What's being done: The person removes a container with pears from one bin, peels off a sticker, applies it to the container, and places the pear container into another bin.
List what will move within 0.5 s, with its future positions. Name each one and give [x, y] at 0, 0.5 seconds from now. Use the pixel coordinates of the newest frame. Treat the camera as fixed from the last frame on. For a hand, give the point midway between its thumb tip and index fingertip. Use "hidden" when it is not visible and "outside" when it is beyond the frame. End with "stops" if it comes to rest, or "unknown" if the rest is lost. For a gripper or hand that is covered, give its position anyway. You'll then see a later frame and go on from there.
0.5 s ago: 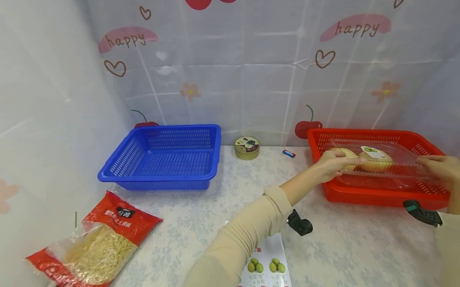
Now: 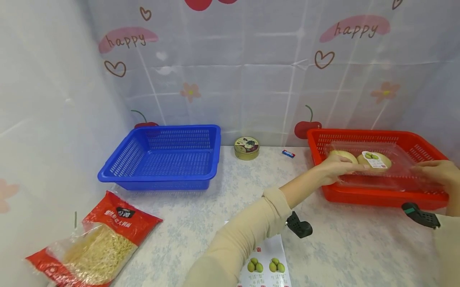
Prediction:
left hand: [363, 167] [333, 151]

